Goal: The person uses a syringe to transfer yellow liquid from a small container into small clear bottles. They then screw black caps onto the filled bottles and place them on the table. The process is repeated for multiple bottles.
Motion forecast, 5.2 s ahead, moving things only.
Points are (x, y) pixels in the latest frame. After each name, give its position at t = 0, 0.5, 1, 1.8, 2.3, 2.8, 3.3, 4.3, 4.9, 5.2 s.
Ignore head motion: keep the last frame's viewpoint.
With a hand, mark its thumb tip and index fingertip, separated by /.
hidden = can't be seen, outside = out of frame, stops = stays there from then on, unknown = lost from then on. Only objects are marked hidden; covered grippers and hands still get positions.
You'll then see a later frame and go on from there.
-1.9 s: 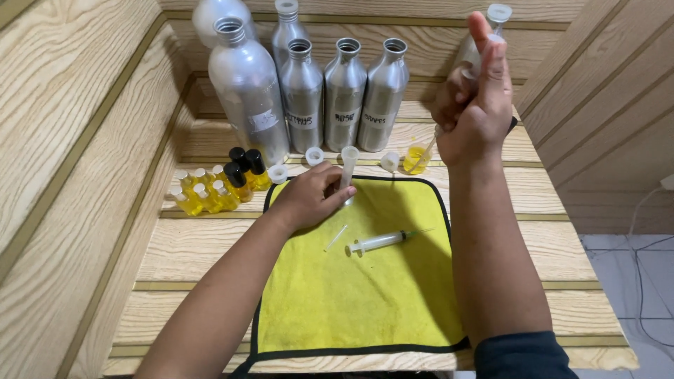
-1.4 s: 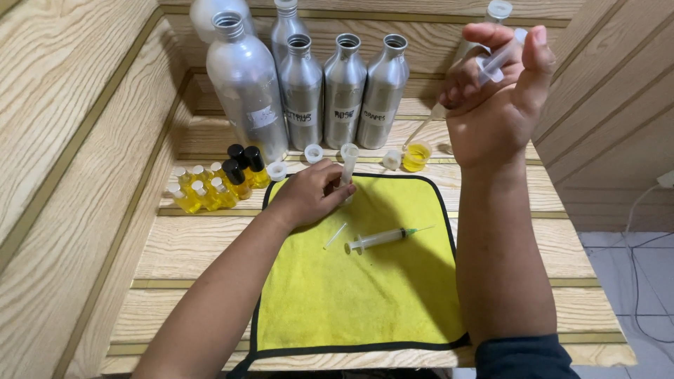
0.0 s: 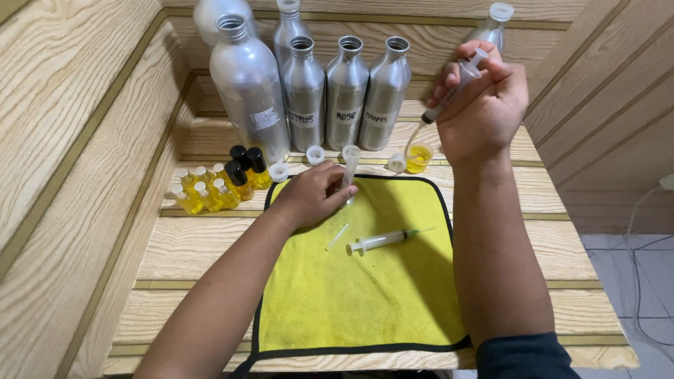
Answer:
clear syringe with flexible tube: (453, 89) (464, 82) (466, 81) (463, 89) (458, 94) (466, 87) (483, 95) (470, 91) (467, 93) (463, 94)
right hand: (491, 66)/(464, 56) (499, 45)/(476, 47) (534, 46)/(474, 39) (514, 58)/(486, 57) (503, 63)/(488, 60) (510, 59)/(486, 55) (534, 62)/(495, 57) (526, 65)/(488, 62) (513, 70)/(490, 64) (503, 72)/(490, 64)

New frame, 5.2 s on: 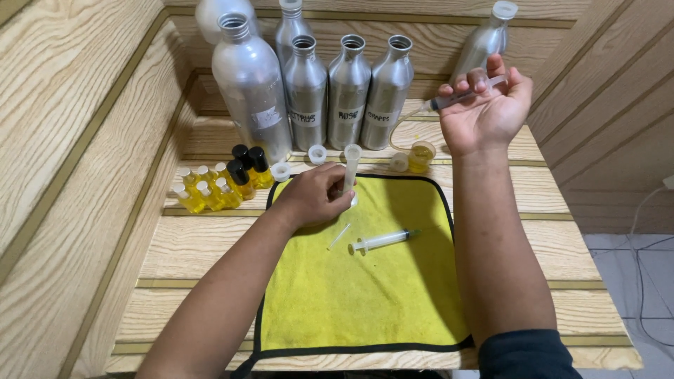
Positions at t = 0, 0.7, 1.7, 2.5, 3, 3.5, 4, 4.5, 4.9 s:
clear syringe with flexible tube: (467, 94) (463, 87) (494, 86) (477, 78) (466, 86) (464, 86) (462, 89) (456, 86) (466, 84)
right hand: (507, 71)/(493, 63) (502, 63)/(486, 60) (554, 50)/(528, 20) (545, 48)/(477, 48) (527, 47)/(481, 50) (519, 49)/(480, 53) (508, 55)/(481, 53) (493, 52)/(470, 52) (512, 50)/(485, 46)

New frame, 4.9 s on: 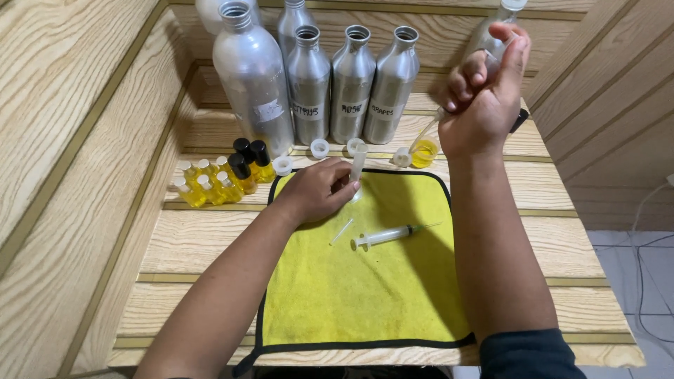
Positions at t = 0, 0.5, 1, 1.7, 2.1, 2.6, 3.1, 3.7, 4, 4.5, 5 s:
clear syringe with flexible tube: (474, 77) (471, 76) (470, 79) (465, 85) (464, 80) (477, 88) (471, 82) (493, 65) (546, 24) (562, 24) (494, 6)
right hand: (523, 41)/(495, 37) (539, 42)/(479, 37) (523, 47)/(485, 40) (510, 54)/(489, 46) (506, 46)/(477, 42) (534, 47)/(486, 47) (530, 47)/(484, 45) (552, 38)/(538, 25) (605, 37)/(616, 7) (620, 29)/(628, 8) outside

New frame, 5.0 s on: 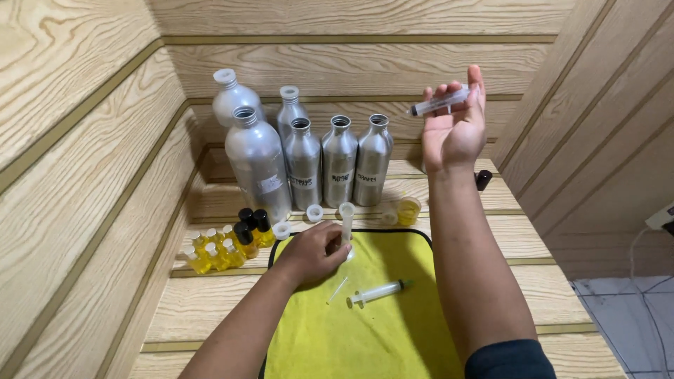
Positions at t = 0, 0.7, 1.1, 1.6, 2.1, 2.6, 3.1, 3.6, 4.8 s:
clear syringe with flexible tube: (440, 102) (424, 103) (429, 106) (433, 109) (433, 112) (458, 111) (512, 123) (502, 128) (480, 145)
left hand: (348, 246)/(339, 252) (347, 246)/(341, 252) (348, 245)/(339, 253) (348, 246)/(341, 252) (347, 252)/(344, 251) (347, 248)/(341, 249) (344, 244)/(343, 225) (344, 243)/(341, 222) (344, 245)/(343, 230)
right hand: (476, 89)/(475, 70) (460, 82)/(449, 66) (475, 89)/(443, 77) (487, 97)/(453, 91) (486, 100)/(456, 99) (522, 107)/(483, 93) (542, 122)/(552, 106) (528, 121)/(537, 104) (545, 127)/(491, 118)

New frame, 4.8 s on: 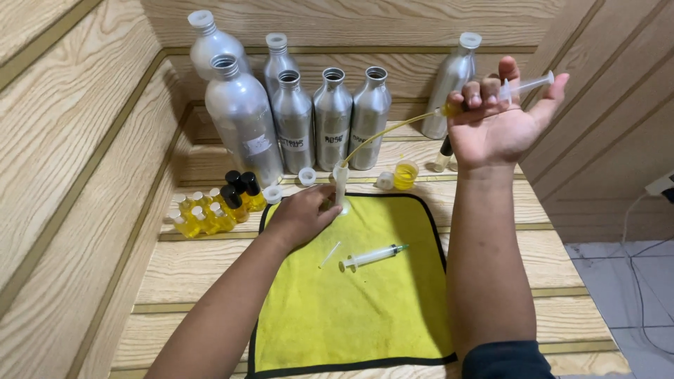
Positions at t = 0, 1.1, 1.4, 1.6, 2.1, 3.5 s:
clear syringe with flexible tube: (489, 98) (489, 101) (488, 104) (486, 102) (475, 99) (468, 99)
right hand: (564, 76)/(504, 66) (553, 79)/(515, 67) (542, 79)/(515, 68) (531, 80)/(513, 68) (508, 83)/(499, 76) (517, 73)/(478, 51)

